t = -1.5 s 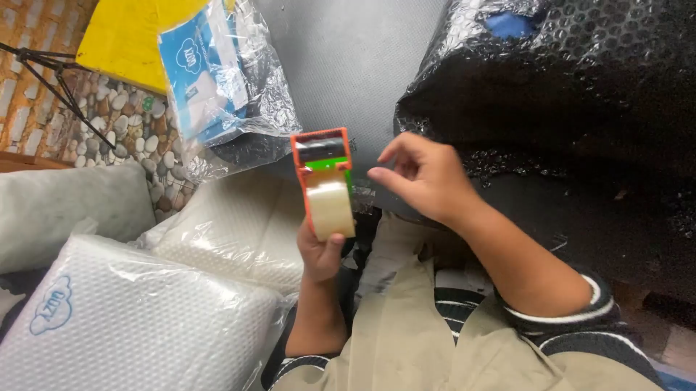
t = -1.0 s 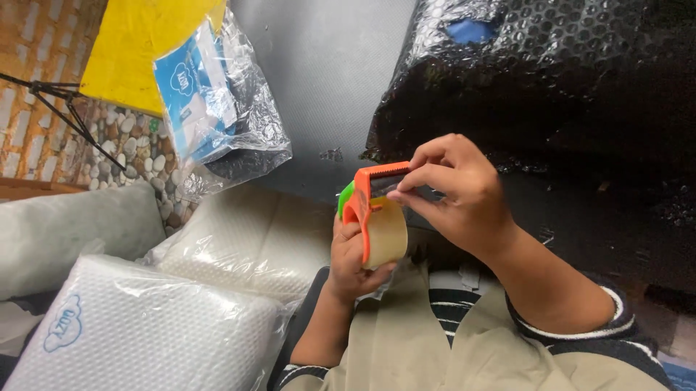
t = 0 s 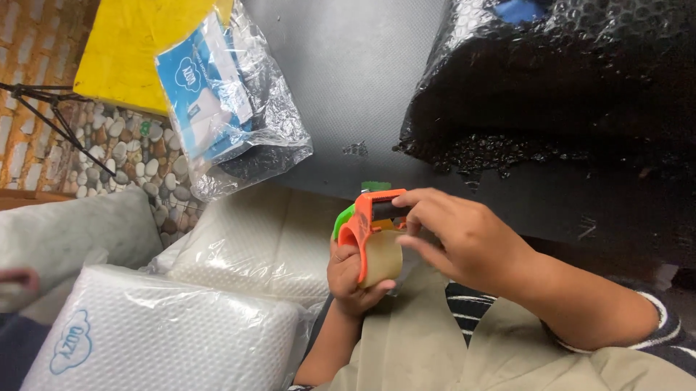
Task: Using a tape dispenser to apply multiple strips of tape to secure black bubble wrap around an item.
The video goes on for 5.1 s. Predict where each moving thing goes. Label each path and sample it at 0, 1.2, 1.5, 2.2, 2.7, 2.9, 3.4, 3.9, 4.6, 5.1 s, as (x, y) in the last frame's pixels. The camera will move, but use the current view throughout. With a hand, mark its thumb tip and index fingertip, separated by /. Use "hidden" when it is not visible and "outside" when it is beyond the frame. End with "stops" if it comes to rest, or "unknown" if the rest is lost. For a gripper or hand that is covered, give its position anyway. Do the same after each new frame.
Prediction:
orange and green tape dispenser: (371, 237) (402, 267) (403, 267) (342, 263) (292, 231) (301, 228) (329, 235) (368, 240) (377, 249) (389, 261)
clear tape strip: hidden (446, 214) (442, 226) (422, 229) (404, 225) (403, 224) (412, 206) stops
left hand: (393, 284)/(379, 260) (394, 316)/(373, 292) (384, 310)/(368, 292) (344, 303)/(341, 243) (296, 279)/(285, 246) (306, 276)/(303, 252) (355, 286)/(341, 263) (392, 287)/(375, 268) (389, 297)/(375, 276) (385, 309)/(360, 292)
right hand: (399, 237)/(419, 233) (439, 195)/(470, 174) (424, 212)/(452, 198) (433, 221)/(435, 215) (401, 212)/(406, 207) (400, 214)/(405, 206) (411, 202)/(418, 164) (381, 218)/(390, 217) (394, 240)/(412, 244) (442, 205)/(469, 206)

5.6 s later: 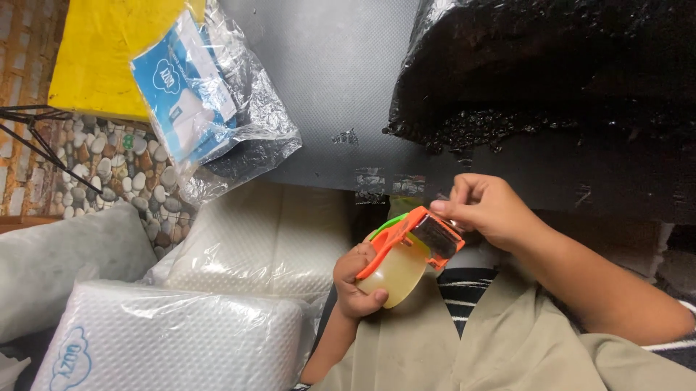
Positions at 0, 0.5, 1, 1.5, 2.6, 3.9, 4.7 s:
orange and green tape dispenser: (405, 256) (386, 249) (409, 240) (404, 236) (425, 255) (411, 257) (489, 246)
clear tape strip: (451, 218) (456, 217) (456, 197) stops
clear tape strip: hidden hidden hidden hidden (493, 208) (508, 225) hidden
left hand: (385, 294)/(373, 282) (367, 295)/(362, 275) (393, 287)/(393, 239) (416, 290)/(402, 257) (419, 311)/(394, 278) (388, 295)/(389, 267) (511, 307)/(466, 287)
right hand: (433, 208)/(458, 210) (459, 204)/(466, 199) (458, 178)/(469, 171) (429, 211)/(433, 212) (502, 192)/(546, 210) (504, 217)/(535, 210) (555, 234)/(576, 210)

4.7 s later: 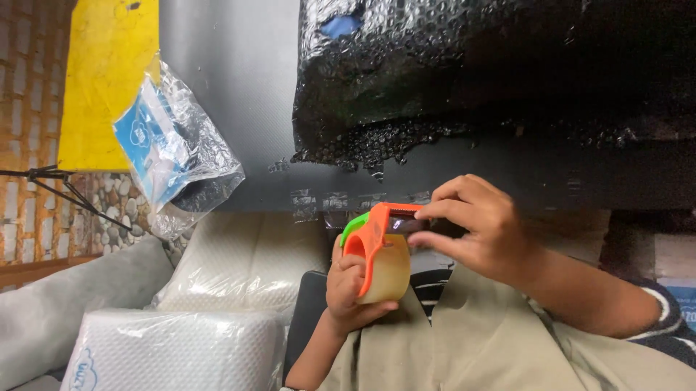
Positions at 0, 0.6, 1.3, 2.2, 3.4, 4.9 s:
orange and green tape dispenser: (381, 252) (397, 213) (436, 231) (360, 277) (399, 191) (471, 242)
clear tape strip: hidden hidden (501, 178) (510, 189) (492, 193) (492, 193)
left hand: (397, 304)/(364, 290) (425, 266)/(380, 258) (424, 287)/(389, 258) (328, 247)/(369, 243) (399, 242)/(384, 203) (467, 305)/(431, 265)
right hand: (409, 239)/(419, 217) (445, 232)/(478, 211) (495, 168)/(538, 166) (521, 166)/(544, 181) (465, 179)/(478, 142) (591, 224)/(627, 229)

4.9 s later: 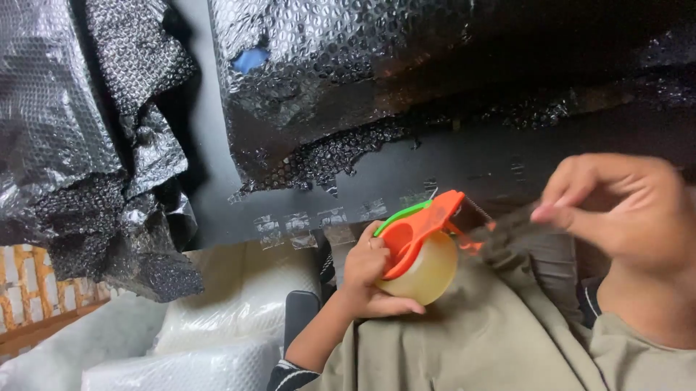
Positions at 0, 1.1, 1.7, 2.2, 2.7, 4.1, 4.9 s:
orange and green tape dispenser: (422, 250) (131, 174) (179, 132) (180, 140) stops
black bubble-wrapped package: (446, 65) (446, 65) (446, 65) (446, 65) outside outside outside
clear tape strip: (509, 230) (471, 209) (471, 202) stops
left hand: (421, 317)/(387, 279) (163, 196)/(154, 217) (219, 145)/(193, 151) (406, 121)/(409, 103) (427, 140)/(434, 79) (428, 77)/(422, 76) (211, 211)/(201, 212)
right hand: (526, 218)/(558, 219) (463, 214)/(479, 204) (478, 162)/(504, 148) (461, 110)/(464, 74) (460, 132)/(472, 113) (438, 113)/(444, 98) (453, 86)/(446, 79)

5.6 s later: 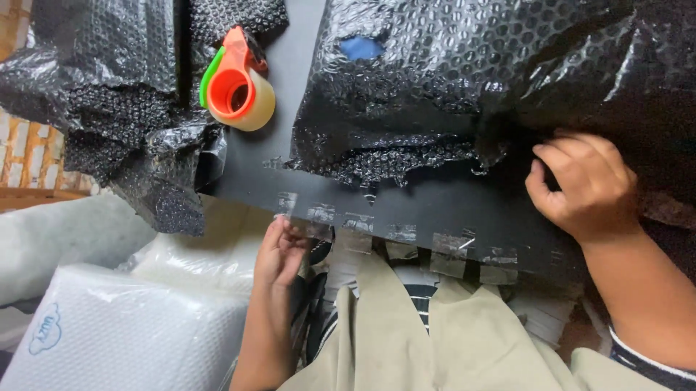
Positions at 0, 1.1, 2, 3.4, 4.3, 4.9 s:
black bubble-wrapped package: (511, 81) (663, 63) (650, 62) (639, 47) (626, 30) (617, 23)
clear tape strip: (285, 209) (587, 119) hidden hidden hidden hidden
left hand: (281, 218)/(280, 227) (584, 139)/(561, 151) (513, 91)/(523, 56) (373, 179)/(370, 166) (385, 152)/(410, 141) (370, 130)/(371, 126)
right hand: (540, 154)/(538, 149) (569, 188)/(608, 175) (551, 162)/(554, 135) (422, 184)/(410, 167) (409, 156)/(413, 159) (418, 150)/(410, 148)

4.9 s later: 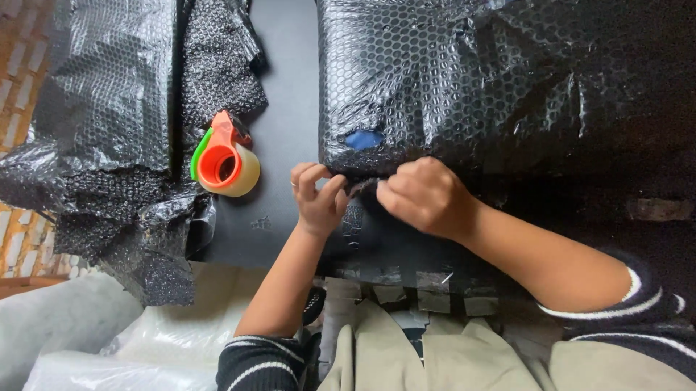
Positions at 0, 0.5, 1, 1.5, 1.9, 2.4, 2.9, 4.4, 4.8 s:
black bubble-wrapped package: (517, 87) (483, 100) (439, 130) (455, 124) (465, 115) (493, 104) (517, 78) (524, 85) (503, 90)
clear tape strip: (344, 282) (344, 282) (344, 282) (302, 274) (271, 272) (335, 231) (342, 160) hidden hidden
left hand: (344, 184)/(344, 180) (337, 173)/(328, 167) (269, 290)/(269, 286) (302, 290)/(304, 289) (272, 296)/(270, 296) (350, 226)/(331, 218) (348, 163)/(333, 151) (279, 135)/(269, 115) (412, 209)/(411, 195)
right hand: (383, 196)/(377, 195) (378, 193)/(360, 182) (380, 190)/(358, 185) (385, 190)/(351, 180) (386, 190)/(352, 176) (389, 196)/(360, 181) (387, 196)/(358, 185) outside (653, 262)/outside

